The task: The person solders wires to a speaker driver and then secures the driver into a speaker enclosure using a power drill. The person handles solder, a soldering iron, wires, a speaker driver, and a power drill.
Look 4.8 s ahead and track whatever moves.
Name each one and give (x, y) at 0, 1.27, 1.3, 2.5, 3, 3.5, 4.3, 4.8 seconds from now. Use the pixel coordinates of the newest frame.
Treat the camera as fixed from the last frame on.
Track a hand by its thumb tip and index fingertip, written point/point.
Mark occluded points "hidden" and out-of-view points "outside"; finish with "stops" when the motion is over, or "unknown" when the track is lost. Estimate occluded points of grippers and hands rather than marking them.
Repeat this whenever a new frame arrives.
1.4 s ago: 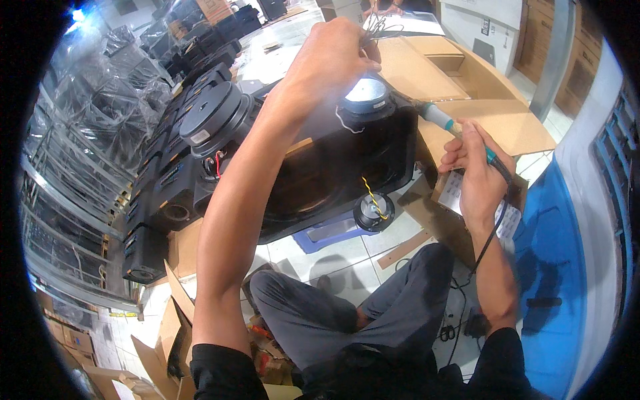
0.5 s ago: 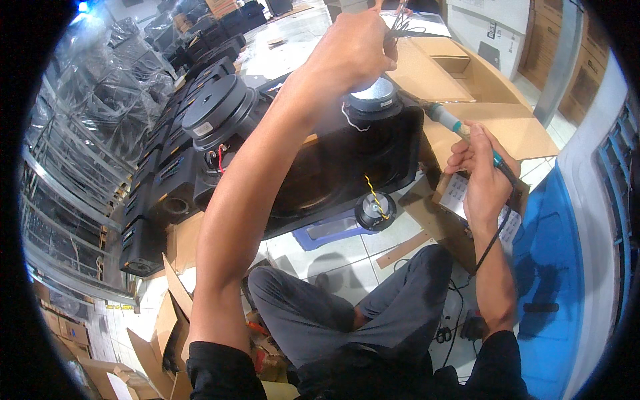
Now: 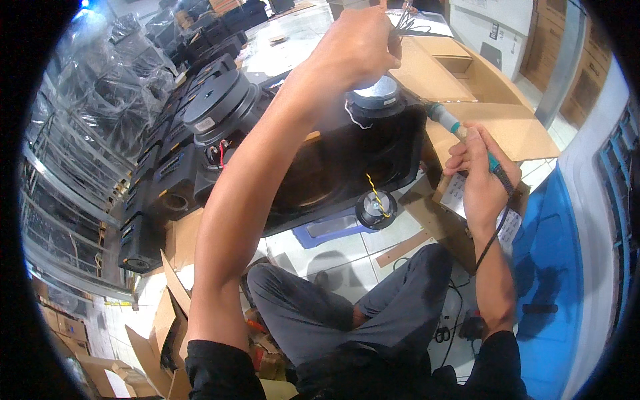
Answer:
teal and grey soldering iron: (455, 127) (455, 131) (455, 128) (459, 130) (458, 130) (459, 130) (459, 130) (472, 123)
coil of solder wire: (402, 26) (404, 32) (405, 29) (408, 32) (410, 32) (414, 36) (416, 36) (324, 41)
left hand: (394, 62)/(390, 53) (398, 68)/(394, 64) (399, 67)/(395, 63) (392, 61)/(390, 54) (394, 63)/(391, 54) (395, 63)/(393, 56) (396, 61)/(391, 55) (355, 46)/(349, 46)

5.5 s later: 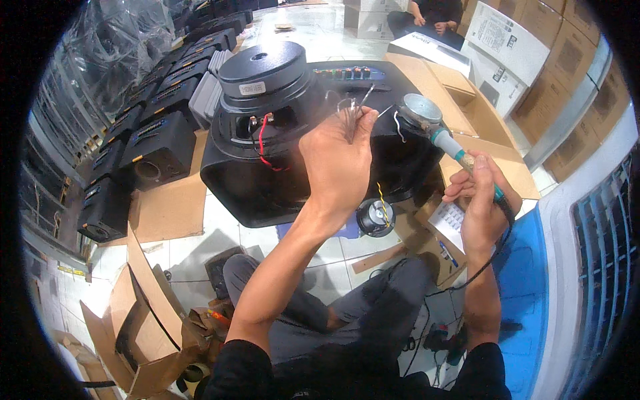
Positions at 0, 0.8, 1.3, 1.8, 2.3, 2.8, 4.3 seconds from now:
teal and grey soldering iron: (458, 154) (451, 155) (452, 156) (453, 156) (445, 160) stops
coil of solder wire: (350, 113) (366, 112) (370, 115) (369, 114) (372, 115) (375, 116) (356, 149)
left hand: (373, 114)/(369, 118) (379, 117)/(374, 121) (384, 120)/(378, 121) (383, 119)/(377, 121) (384, 119)/(378, 120) (386, 118)/(381, 121) (373, 145)/(368, 147)
right hand: (483, 157)/(467, 150) (473, 159)/(462, 151) (477, 160)/(462, 154) (476, 161)/(465, 153) (460, 171)/(450, 160) (461, 170)/(453, 160) (467, 168)/(455, 160)

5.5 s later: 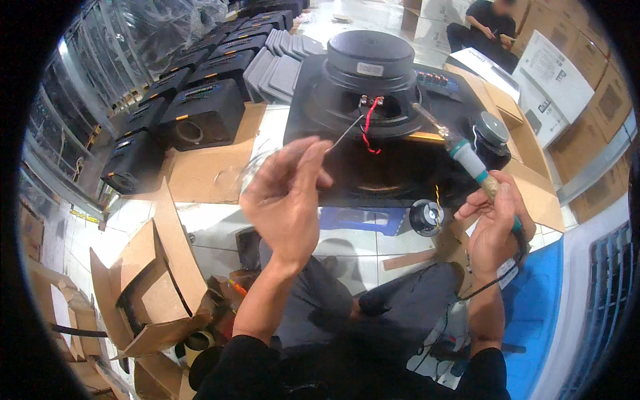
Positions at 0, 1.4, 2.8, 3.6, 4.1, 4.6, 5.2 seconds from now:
teal and grey soldering iron: (478, 172) (474, 108) (474, 101) (481, 90) (460, 97) stops
coil of solder wire: (255, 175) (315, 72) (269, 88) (269, 86) (277, 87) (299, 82) (307, 85)
left hand: (316, 151)/(315, 143) (349, 90)/(348, 91) (318, 94)/(319, 94) (317, 91)/(318, 89) (326, 95)/(327, 93) (335, 96)/(334, 95) (343, 96)/(341, 94)
right hand: (507, 184)/(489, 168) (505, 98)/(481, 101) (504, 92)/(481, 95) (512, 86)/(486, 83) (493, 87)/(468, 92) stops

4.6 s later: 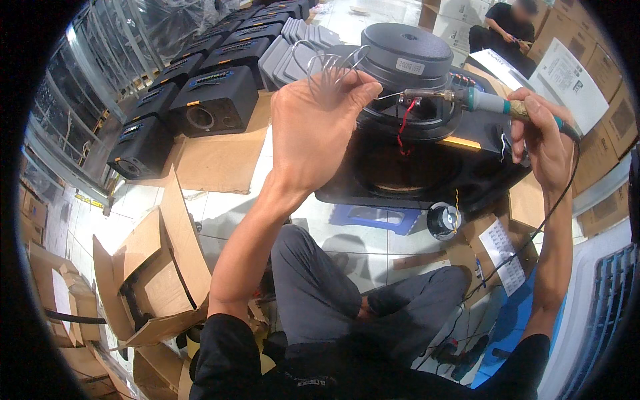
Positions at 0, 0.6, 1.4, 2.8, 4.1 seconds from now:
teal and grey soldering iron: (498, 105) (499, 105) (500, 104) (508, 114) (507, 109)
coil of solder wire: (331, 72) (340, 75) (288, 83) (364, 84) (370, 85)
left hand: (371, 90)/(368, 89) (378, 91)/(376, 89) (345, 84)/(342, 82) (398, 100)/(393, 95) (404, 95)/(393, 96)
right hand: (532, 97)/(504, 99) (533, 97)/(504, 99) (532, 95)/(504, 98) (539, 110)/(512, 108) (537, 104)/(510, 102)

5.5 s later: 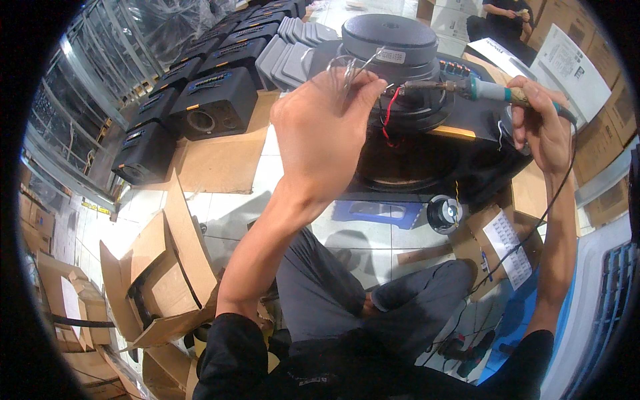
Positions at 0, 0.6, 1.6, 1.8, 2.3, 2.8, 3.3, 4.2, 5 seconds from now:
teal and grey soldering iron: (500, 93) (500, 102) (502, 241) (489, 273) (497, 291) (466, 223) (458, 217) (459, 228) (459, 228)
coil of solder wire: (340, 79) (278, 229) (282, 266) (280, 264) (291, 266) (283, 267) (285, 265) (256, 279) (375, 261)
left hand: (375, 85)/(367, 84) (306, 218)/(305, 214) (296, 262)/(298, 267) (291, 259)/(294, 265) (286, 257)/(290, 269) (287, 259)/(290, 268) (287, 259)/(290, 267) (257, 267)/(271, 271) (375, 248)/(376, 248)
right hand: (532, 85)/(504, 87) (525, 102)/(504, 99) (527, 258)/(511, 247) (506, 288)/(495, 276) (486, 301)/(493, 292) (467, 233)/(462, 227) (459, 232)/(456, 223) (457, 247)/(457, 236) (448, 258)/(452, 251)

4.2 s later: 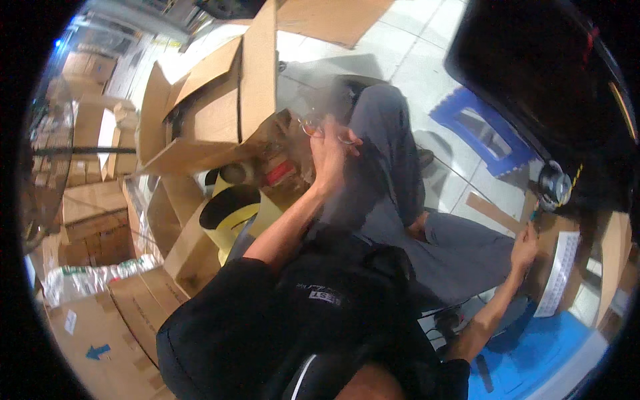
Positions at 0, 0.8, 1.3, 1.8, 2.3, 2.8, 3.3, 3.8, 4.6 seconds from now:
coil of solder wire: (322, 128) (446, 184) (451, 186) (456, 189) (456, 189) (456, 189) (456, 189) (456, 189) hidden
small speaker driver with yellow-black wire: (553, 185) (553, 185) (553, 185) (553, 185) (553, 188) (555, 192) (562, 197) stops
left hand: (330, 116)/(344, 128) (453, 171)/(455, 172) (445, 181)/(441, 170) (522, 191)/(552, 173) (530, 185)/(529, 180) (531, 175)/(530, 180) (531, 174)/(531, 179) (530, 175)/(532, 178) (525, 178)/(524, 184)
right hand: (523, 230)/(528, 220) (511, 234)/(518, 230) (516, 233)/(521, 228) (515, 230)/(517, 229) (552, 206)/(541, 199) (545, 203)/(540, 197) (550, 211)/(545, 205) (554, 212)/(550, 207) (560, 213)/(570, 207)

